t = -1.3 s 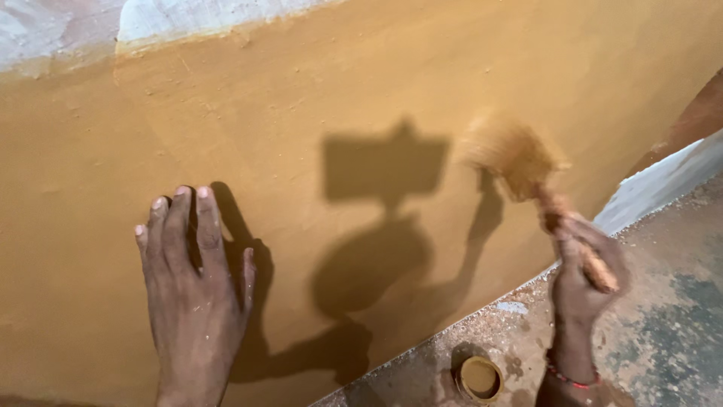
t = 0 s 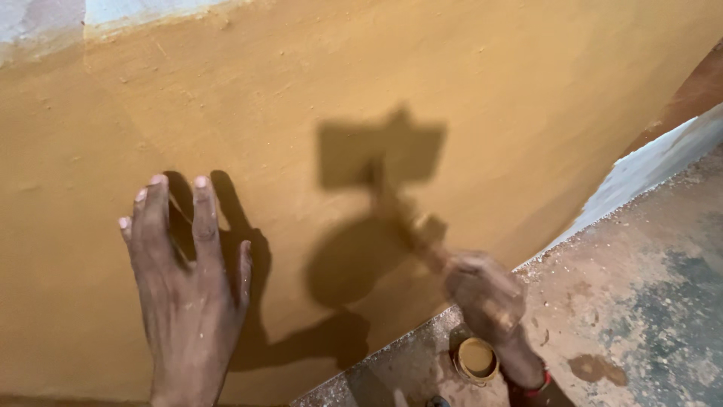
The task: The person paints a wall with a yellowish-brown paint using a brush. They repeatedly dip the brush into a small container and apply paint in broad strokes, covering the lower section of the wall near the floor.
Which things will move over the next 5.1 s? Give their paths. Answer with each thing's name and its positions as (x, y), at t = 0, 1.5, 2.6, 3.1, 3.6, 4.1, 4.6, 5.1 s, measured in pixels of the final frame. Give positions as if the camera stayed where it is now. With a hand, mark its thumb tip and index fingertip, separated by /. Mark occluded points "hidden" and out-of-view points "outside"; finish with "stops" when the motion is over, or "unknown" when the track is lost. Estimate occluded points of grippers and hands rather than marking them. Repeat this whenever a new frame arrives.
wide paintbrush with orange handle: (416, 241) (533, 155) (321, 167) (403, 157) (68, 264) (463, 177) (144, 394) (283, 283)
left hand: (245, 249)/(196, 180) (89, 298)/outside (21, 327)/outside (125, 297)/outside outside (39, 323)/outside outside outside
right hand: (473, 295)/(462, 271) (552, 188)/(561, 184) (369, 193)/(370, 190) (428, 197)/(423, 184) (125, 294)/(97, 283) (476, 220)/(473, 212) outside (320, 311)/(314, 299)

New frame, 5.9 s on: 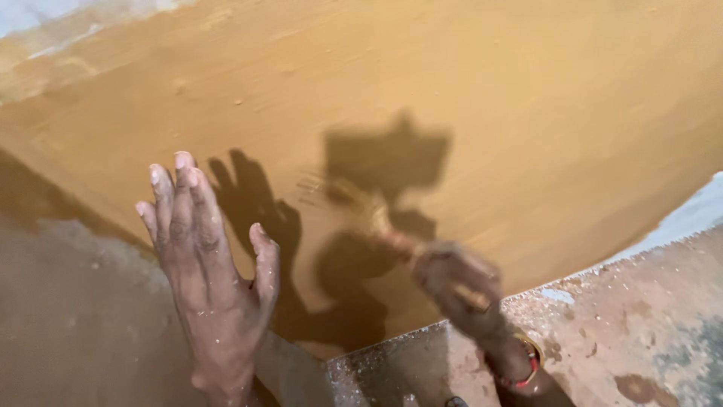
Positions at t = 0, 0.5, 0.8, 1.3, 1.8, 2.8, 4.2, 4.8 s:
wide paintbrush with orange handle: (392, 237) (606, 163) (392, 238) (717, 117) (422, 196) (409, 258) (555, 217) (398, 278)
left hand: (249, 231)/(191, 183) (266, 226)/(221, 179) (266, 219)/(210, 174) (281, 209)/(225, 156) (308, 206)/(263, 153) (314, 214)/(284, 162) (290, 230)/(246, 186) (310, 226)/(273, 183)
right hand: (430, 276)/(424, 264) (619, 199)/(617, 184) (430, 277)/(430, 267) (716, 152)/(720, 149) (466, 235)/(468, 227) (456, 298)/(454, 271) (568, 256)/(563, 251) (430, 315)/(423, 302)

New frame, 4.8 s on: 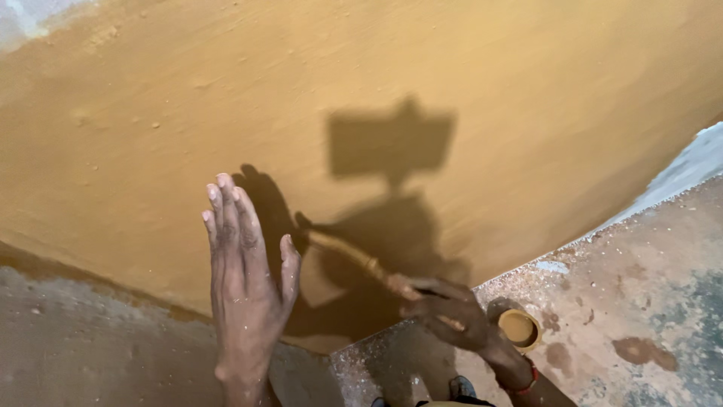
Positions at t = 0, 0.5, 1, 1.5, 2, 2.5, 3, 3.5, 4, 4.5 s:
wide paintbrush with orange handle: (384, 277) (586, 200) (463, 217) (479, 206) (596, 163) (435, 213) (692, 117) (438, 219) (653, 160) (475, 229)
left hand: (283, 236)/(237, 197) (301, 234)/(260, 189) (311, 232)/(271, 188) (318, 229)/(274, 186) (315, 231)/(272, 185) (326, 230)/(275, 184) (327, 230)/(287, 181) (336, 234)/(296, 184) (335, 228)/(300, 180) (399, 214)/(381, 156)
right hand: (417, 312)/(410, 300) (589, 240)/(584, 232) (487, 258)/(482, 249) (492, 251)/(492, 243) (611, 207)/(608, 205) (473, 258)/(471, 253) (691, 174)/(689, 167) (476, 262)/(477, 253) (645, 205)/(650, 194) (507, 269)/(508, 264)

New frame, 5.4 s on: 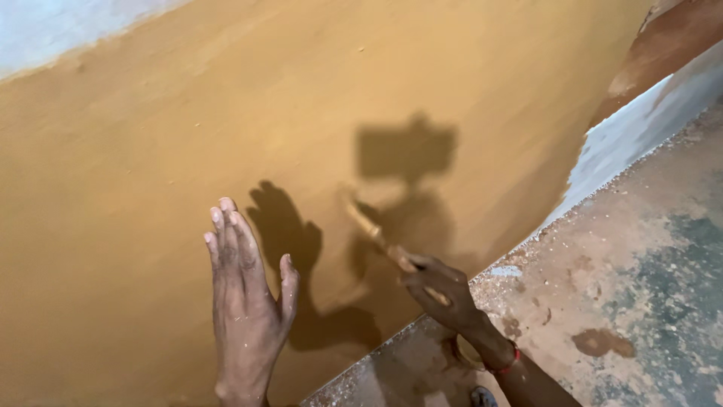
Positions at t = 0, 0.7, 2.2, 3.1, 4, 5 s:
wide paintbrush with orange handle: (391, 250) (490, 148) (597, 30) (528, 10) (483, 84) (518, 119)
left hand: (284, 258)/(231, 215) (325, 244)/(286, 199) (332, 204)/(298, 156) (335, 191)/(301, 137) (356, 193)/(324, 139) (404, 184)/(387, 128)
right hand: (413, 282)/(406, 274) (496, 173)/(493, 167) (617, 63)/(611, 57) (567, 47)/(562, 43) (531, 116)/(521, 119) (554, 141)/(545, 142)

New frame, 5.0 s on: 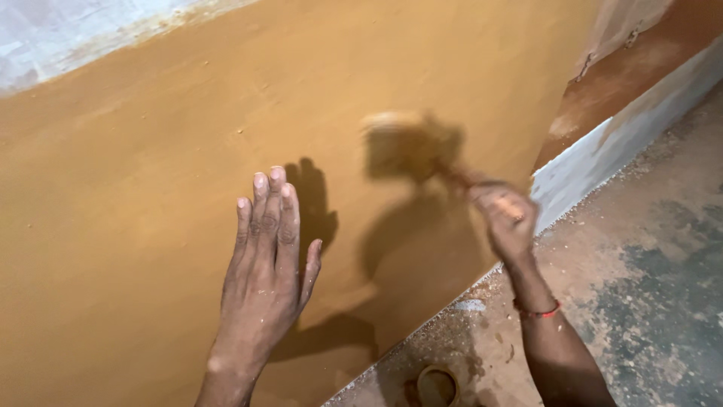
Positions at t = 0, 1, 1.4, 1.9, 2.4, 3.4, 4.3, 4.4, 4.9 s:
wide paintbrush with orange handle: (448, 171) (498, 162) (518, 153) (511, 156) (490, 155) (525, 73) (531, 34) (528, 30) (511, 17)
left hand: (315, 242)/(283, 186) (375, 219)/(364, 163) (370, 214)/(356, 158) (380, 225)/(369, 169) (377, 221)/(365, 165) (432, 121)/(399, 8) (396, 76)/outside (395, 71)/outside outside
right hand: (483, 195)/(475, 195) (522, 194)/(517, 190) (519, 179)/(516, 172) (536, 184)/(531, 181) (512, 181)/(507, 178) (545, 104)/(540, 101) (548, 64)/(547, 53) (549, 59)/(550, 48) (535, 32)/(532, 23)

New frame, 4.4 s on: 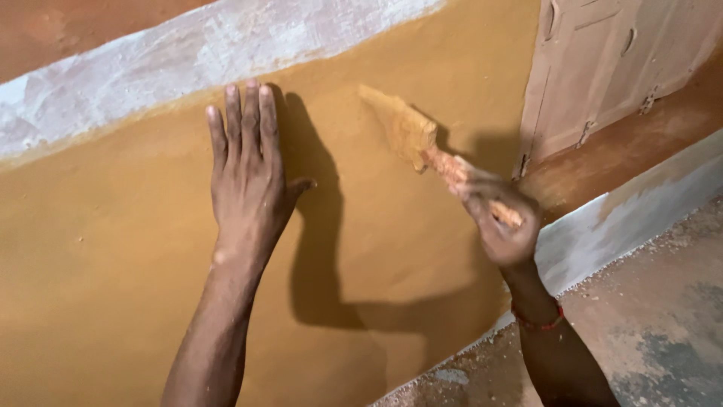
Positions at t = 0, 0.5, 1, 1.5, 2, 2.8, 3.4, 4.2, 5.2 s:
wide paintbrush with orange handle: (437, 159) (417, 146) (639, 27) (408, 158) (587, 77) (542, 123) (390, 225) (473, 144) (404, 200)
left hand: (310, 186)/(264, 92) (271, 104)/(272, 37) (274, 104)/(276, 36) (259, 119)/(260, 55) (253, 129)/(257, 69) (259, 128)/(262, 71) (262, 129)/(263, 70) stops
right hand: (463, 190)/(461, 181) (445, 162)/(442, 152) (634, 40)/(638, 25) (433, 179)/(432, 174) (580, 95)/(577, 90) (554, 138)/(550, 133) (416, 245)/(410, 239) (488, 165)/(483, 157) (432, 225)/(427, 221)

